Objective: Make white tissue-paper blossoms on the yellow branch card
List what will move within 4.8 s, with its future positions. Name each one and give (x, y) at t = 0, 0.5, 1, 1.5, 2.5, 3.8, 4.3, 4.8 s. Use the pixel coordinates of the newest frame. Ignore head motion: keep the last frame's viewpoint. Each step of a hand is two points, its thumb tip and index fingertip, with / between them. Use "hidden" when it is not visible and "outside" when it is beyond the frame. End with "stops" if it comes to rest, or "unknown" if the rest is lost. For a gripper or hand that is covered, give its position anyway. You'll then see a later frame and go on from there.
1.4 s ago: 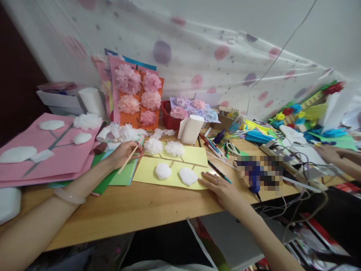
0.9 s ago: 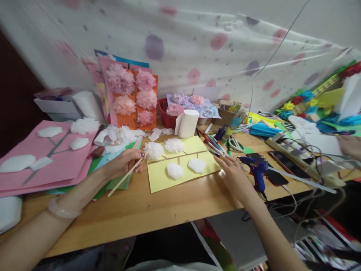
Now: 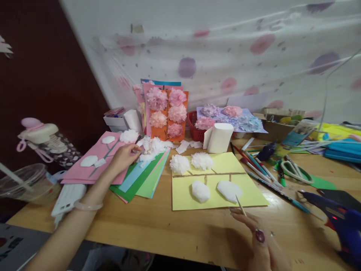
wooden skewer: (257, 232) (252, 227) (257, 244) (265, 257) outside (246, 248) (271, 264) (251, 250)
small white tissue square: hidden hidden hidden hidden (195, 216) (207, 206) stops
left hand: (140, 154)/(141, 152) (140, 155)/(141, 153) (145, 160)/(142, 162) (136, 161)/(135, 161) (187, 213)/(186, 217) (183, 192)/(187, 186) (178, 192)/(184, 190) (142, 171)/(140, 172)
right hand: (253, 229)/(234, 218) (247, 218)/(230, 214) (244, 216)/(227, 210) (243, 213)/(227, 210) (246, 248)/(247, 243) (216, 211)/(220, 216) (233, 218)/(236, 220) (232, 228)/(225, 232)

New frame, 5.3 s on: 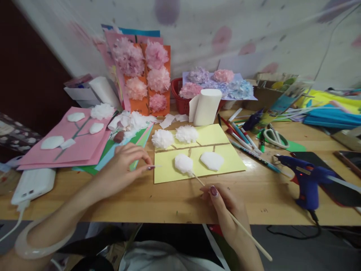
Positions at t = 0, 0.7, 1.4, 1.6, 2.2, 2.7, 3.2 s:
wooden skewer: (231, 216) (235, 236) (237, 241) (236, 240) (226, 228) (217, 221) (220, 222)
small white tissue square: (144, 164) (183, 188) (183, 190) (185, 182) (186, 177) (188, 175) (186, 173)
left hand: (151, 164)/(148, 168) (179, 177)/(178, 178) (180, 182)/(178, 186) (179, 176)/(178, 180) (184, 169)/(183, 173) (161, 162)/(169, 151) (160, 162)/(169, 152)
right hand: (210, 190)/(202, 196) (220, 202)/(201, 222) (216, 204)/(201, 226) (212, 200)/(196, 216) (205, 188)/(193, 195) (201, 184)/(191, 192) (206, 185)/(194, 193)

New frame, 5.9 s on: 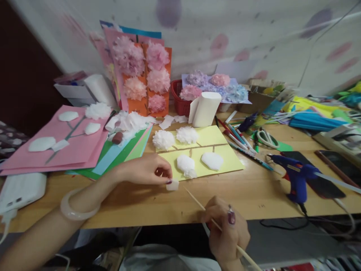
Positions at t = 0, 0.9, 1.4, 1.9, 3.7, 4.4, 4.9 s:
yellow branch card: (197, 153) (197, 153) (197, 153) (197, 153) (180, 172) (173, 161) (173, 160)
wooden skewer: hidden (207, 227) (202, 223) (211, 228) hidden (213, 102) (238, 87)
white tissue roll: (206, 109) (206, 109) (206, 109) (206, 109) (206, 109) (200, 112) (224, 115)
small white tissue square: (173, 185) (184, 175) (187, 173) (184, 176) hidden hidden hidden
left hand: (168, 180)/(168, 183) (166, 160)/(170, 156) (166, 161)/(166, 156) (167, 161)/(166, 156) (162, 191)/(163, 182) (171, 175)/(172, 168) (171, 177)/(171, 172)

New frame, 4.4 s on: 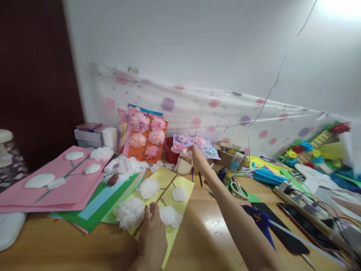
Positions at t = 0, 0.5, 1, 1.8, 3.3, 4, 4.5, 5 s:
yellow branch card: (160, 207) (160, 206) (162, 202) (167, 202) stops
wooden skewer: (193, 157) (207, 150) (215, 159) (227, 213) outside (212, 268) (215, 250) (216, 254)
white tissue roll: (184, 163) (201, 166) (207, 180) (210, 176) stops
small white tissue square: hidden hidden hidden hidden (180, 228) (186, 219) (184, 215) (181, 217)
left hand: (156, 224)/(157, 217) (155, 227)/(156, 222) (161, 218)/(167, 214) (119, 166)/(119, 163) (180, 219)/(182, 223) (169, 223)/(166, 216) (167, 220)/(165, 213) (166, 221)/(165, 216)
right hand: (182, 152)/(188, 150) (196, 153)/(202, 149) (201, 162)/(208, 162) (226, 208)/(211, 209) (223, 257)/outside (203, 237)/(197, 254) (203, 224)/(196, 236) (207, 227)/(198, 245)

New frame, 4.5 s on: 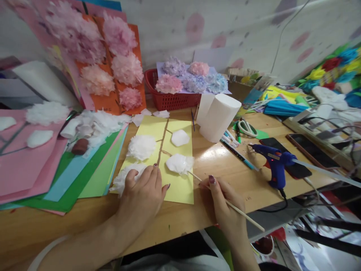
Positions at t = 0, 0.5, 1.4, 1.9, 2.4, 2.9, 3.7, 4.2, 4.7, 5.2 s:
wooden skewer: (226, 202) (228, 207) (251, 207) (245, 190) (252, 198) (262, 249) (219, 218) (208, 210) (217, 211) (226, 211)
small white tissue square: hidden hidden hidden hidden hidden (180, 197) (182, 178) (178, 171) (181, 173) (184, 176)
left hand: (165, 181)/(162, 172) (164, 181)/(163, 174) (165, 183)/(163, 175) (91, 125)/(90, 120) unknown
right hand: (211, 178)/(202, 188) (217, 183)/(204, 197) (260, 185)/(234, 201) (251, 171)/(243, 190) (242, 173)/(234, 191) (271, 219)/(240, 249) (220, 199)/(204, 214) (204, 195)/(198, 208) unknown

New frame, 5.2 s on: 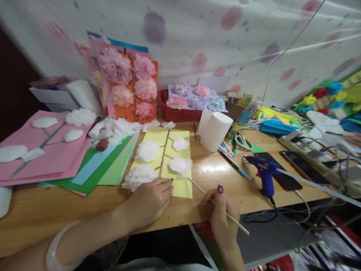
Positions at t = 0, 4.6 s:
left hand: (170, 194)/(175, 192) (128, 134)/(126, 125)

